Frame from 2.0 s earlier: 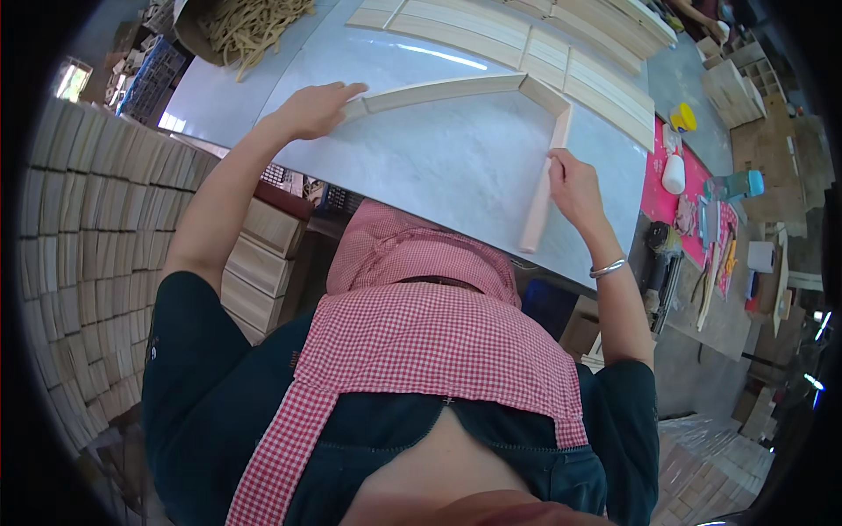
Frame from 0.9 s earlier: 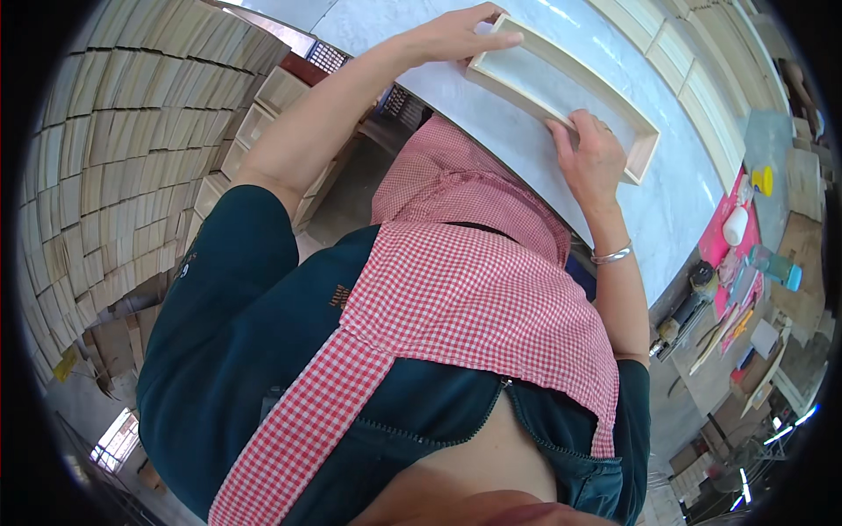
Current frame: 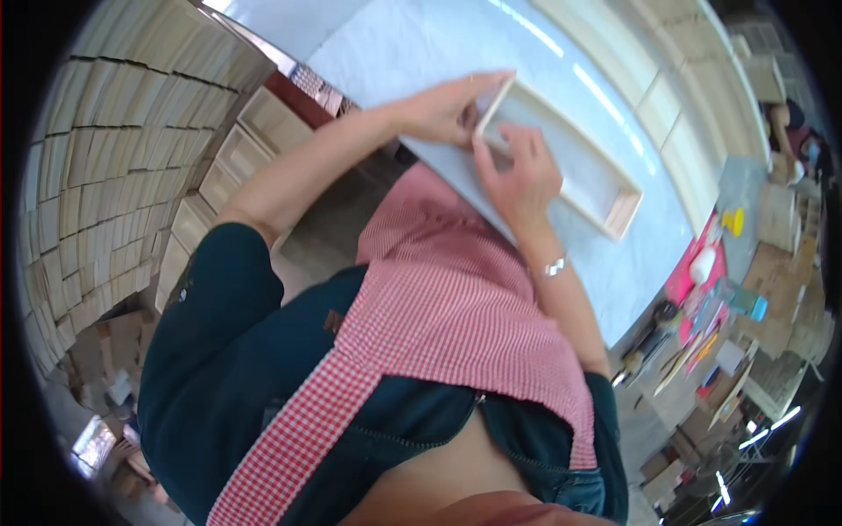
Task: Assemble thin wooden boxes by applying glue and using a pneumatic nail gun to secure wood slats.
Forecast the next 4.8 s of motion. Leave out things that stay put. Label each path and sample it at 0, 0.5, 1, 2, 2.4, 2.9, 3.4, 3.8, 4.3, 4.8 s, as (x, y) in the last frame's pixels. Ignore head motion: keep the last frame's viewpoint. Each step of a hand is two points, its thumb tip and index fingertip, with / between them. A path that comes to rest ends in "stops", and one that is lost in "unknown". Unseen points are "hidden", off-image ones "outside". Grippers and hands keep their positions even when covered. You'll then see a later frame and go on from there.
rectangular wooden box frame: (562, 155) (541, 172) (523, 156) (545, 147) (552, 148) (543, 142) (548, 135) (560, 154) (548, 157) (556, 158)
tan rubber band: hidden hidden outside (536, 20) (594, 82) (526, 65) (506, 106) (552, 148) hidden hidden
left hand: (470, 138)/(511, 75) (475, 154)/(512, 90) (475, 161)/(510, 90) (475, 146)/(507, 77) (477, 149)/(508, 81) (474, 144)/(501, 62) (476, 139)/(507, 74) (474, 143)/(506, 76) (463, 142)/(501, 73) (459, 96)/(491, 74)
right hand: (485, 143)/(499, 137) (463, 58)/(458, 39) outside outside/(545, 7) (598, 60)/(596, 74) (543, 69)/(545, 76) (510, 136)/(518, 140) (553, 221)/(551, 213) (611, 229)/(622, 203) (506, 146)/(552, 110)

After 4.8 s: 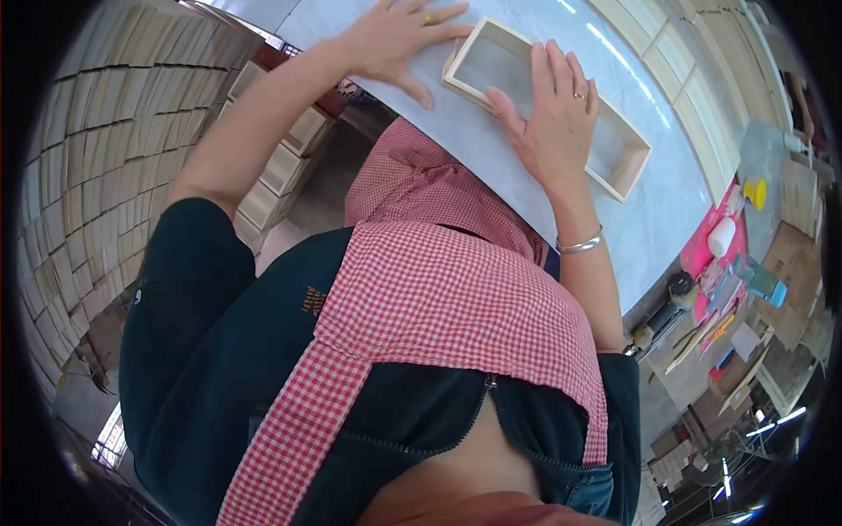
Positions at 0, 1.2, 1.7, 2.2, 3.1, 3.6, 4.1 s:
rectangular wooden box frame: (550, 105) (572, 140) (567, 136) (575, 131) stops
white glue bottle with red nozzle: (722, 235) (722, 235) (724, 226) (743, 253) (573, 146) (590, 124) (605, 110)
left hand: (436, 45)/(468, 18) (461, 38)/(464, 40) (488, 57)/(487, 56) (450, 64)/(449, 59) stops
right hand: (487, 92)/(538, 51) (663, 217)/(657, 211) (719, 214)/(732, 228) (746, 249)/(746, 266) (560, 157)/(614, 138) (578, 133)/(628, 120) (594, 113)/(644, 110)

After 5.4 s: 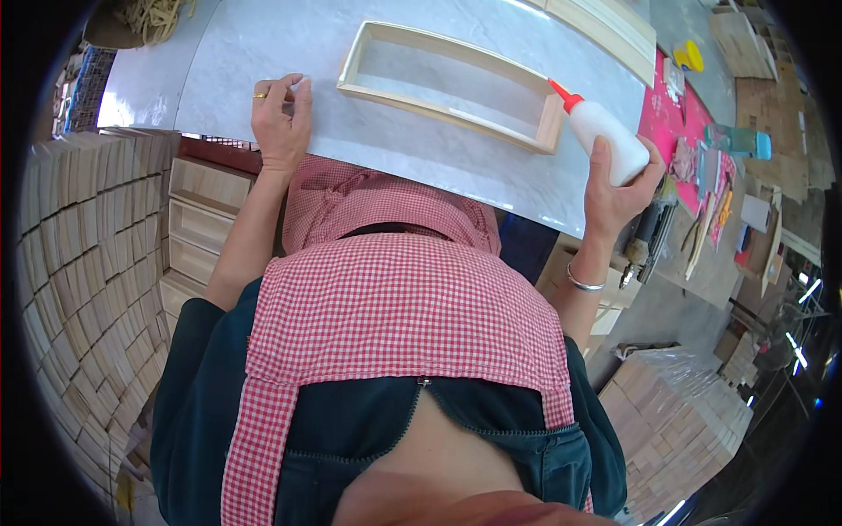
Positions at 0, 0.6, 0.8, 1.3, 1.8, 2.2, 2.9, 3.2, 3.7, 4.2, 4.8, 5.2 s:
white glue bottle with red nozzle: (605, 138) (616, 171) (611, 196) (488, 147) (444, 125) (524, 168) (603, 215) (626, 198) (678, 100) (674, 113) stops
thin flat wooden panel: hidden hidden hidden hidden hidden hidden hidden hidden hidden hidden (613, 283) (618, 302)
left hand: (308, 87)/(302, 78) (307, 84)/(301, 76) (308, 83)/(301, 75) (297, 88)/(297, 69) (312, 86)/(310, 79) (309, 85)/(307, 77) (304, 84)/(301, 73) (294, 93)/(290, 82) (282, 88)/(275, 81) (283, 75)/(281, 67) (282, 68)/(278, 60) (286, 74)/(282, 68)
right hand: (596, 139)/(638, 139) (608, 171)/(646, 171) (604, 196)/(642, 195) (493, 159)/(542, 132) (439, 133)/(490, 99) (518, 169)/(565, 152) (597, 213)/(633, 213) (626, 201)/(645, 207) (665, 98)/(680, 116) (649, 287)/(645, 293) (605, 260)/(591, 276) (615, 288)/(599, 298)

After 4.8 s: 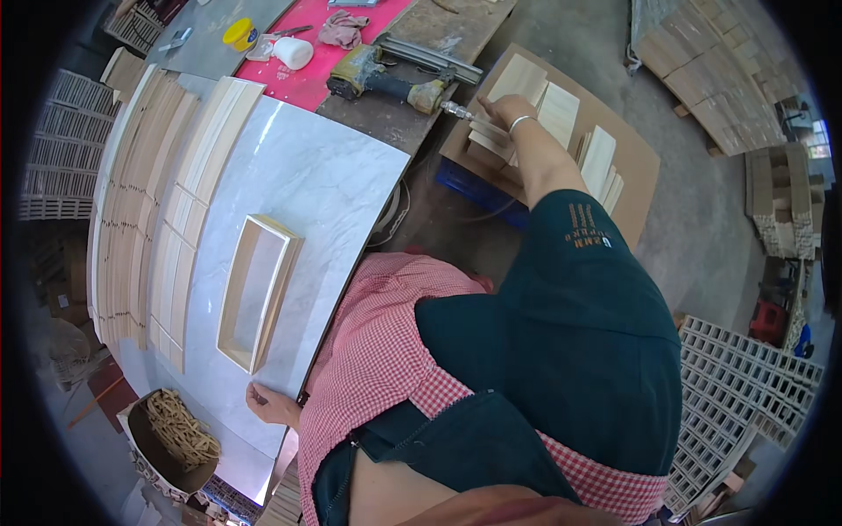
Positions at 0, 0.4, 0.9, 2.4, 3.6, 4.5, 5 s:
rectangular wooden box frame: (258, 292) (258, 292) (258, 292) (258, 292) (258, 292) (281, 307) (278, 285)
thin flat wooden panel: (516, 89) (537, 87) (263, 233) (254, 306) (256, 293) (256, 290) (248, 280)
left hand: (252, 385)/(249, 383) (255, 384)/(254, 383) (277, 371)/(258, 366) (259, 362)/(262, 357) (266, 366)/(272, 360) (263, 373)/(258, 376) (278, 305)/(252, 307)
right hand: (485, 101)/(508, 115) (516, 92)/(532, 109) (326, 201)/(266, 184) (292, 245)/(236, 261) (267, 214)/(235, 208) (309, 224)/(311, 222) (268, 213)/(261, 207)

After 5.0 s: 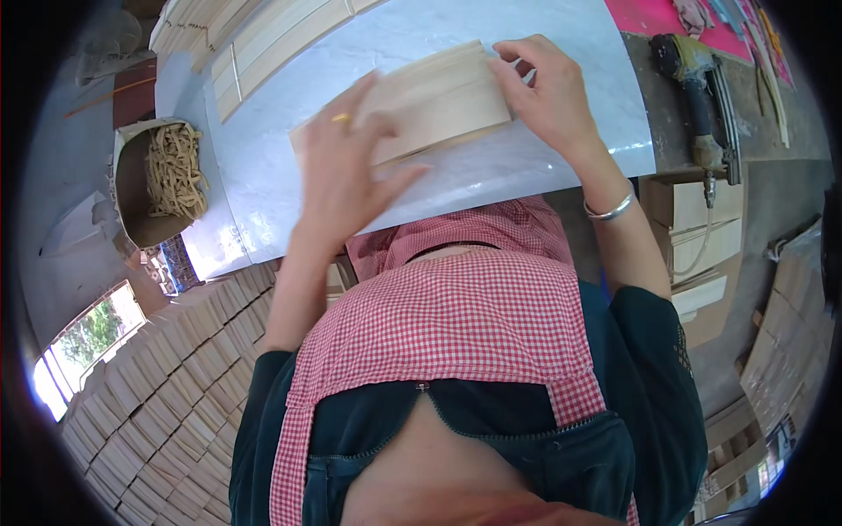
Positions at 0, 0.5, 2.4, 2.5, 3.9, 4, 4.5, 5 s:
thin flat wooden panel: (408, 108) (390, 117) (397, 124) stops
yellow pneumatic nail gun: (697, 99) (697, 99) (696, 76) (697, 72) (623, 83) (620, 79) (618, 62) (594, 16)
left hand: (419, 162)/(389, 141) (470, 138)/(445, 112) (487, 108)/(460, 79) (490, 110)/(462, 81) (500, 107)/(471, 71) (500, 104)/(471, 68) (505, 111)/(477, 70) (495, 102)/(472, 63)
right hand: (499, 69)/(495, 54) (482, 69)/(484, 60) (691, 112)/(712, 89) (693, 109)/(713, 89) (579, 128)/(597, 134) (576, 123)/(593, 130) (566, 101)/(591, 112) (545, 54)/(580, 68)

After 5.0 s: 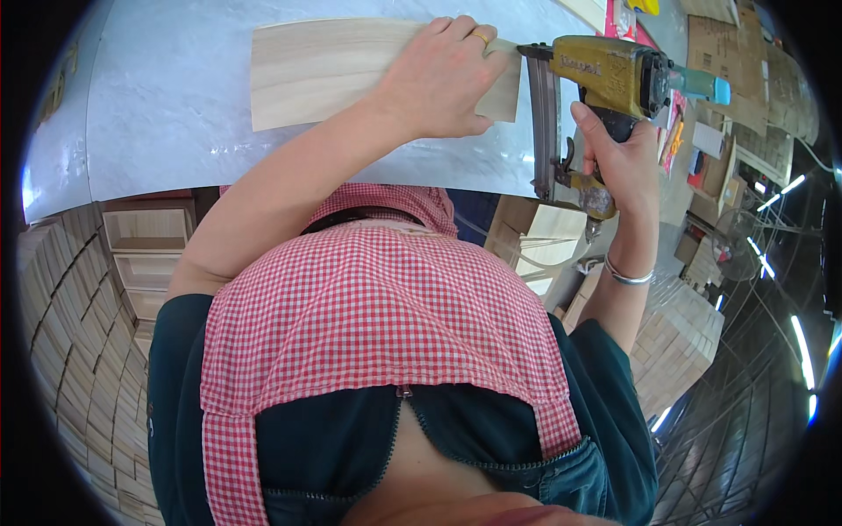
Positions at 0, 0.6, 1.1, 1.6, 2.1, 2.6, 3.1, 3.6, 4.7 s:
rectangular wooden box frame: hidden (393, 116) (416, 99) (412, 100) (321, 85) (320, 85) (325, 87) (323, 84) (317, 84)
thin flat wooden panel: (382, 68) (393, 67) (437, 52) (434, 52) (406, 51) (394, 48) (386, 53) (374, 49) (363, 60)
yellow pneumatic nail gun: (603, 97) (617, 135) (565, 143) (561, 135) (478, 148) (464, 135) (477, 125) (455, 102) (441, 16)
left hand: (480, 100)/(490, 61) (321, 104)/(310, 49) (352, 104)/(346, 57) (355, 100)/(347, 57) (333, 117)/(322, 64) (335, 114)/(321, 61) (339, 116)/(323, 58) (343, 106)/(318, 54) (346, 105)/(301, 80)
right hand: (577, 111)/(585, 131) (587, 150)/(593, 162) (537, 168)/(547, 170) (533, 162)/(544, 159) (453, 185)/(474, 168) (435, 186)/(456, 163) (440, 182)/(463, 148) (417, 156)/(446, 125) (409, 59)/(444, 56)

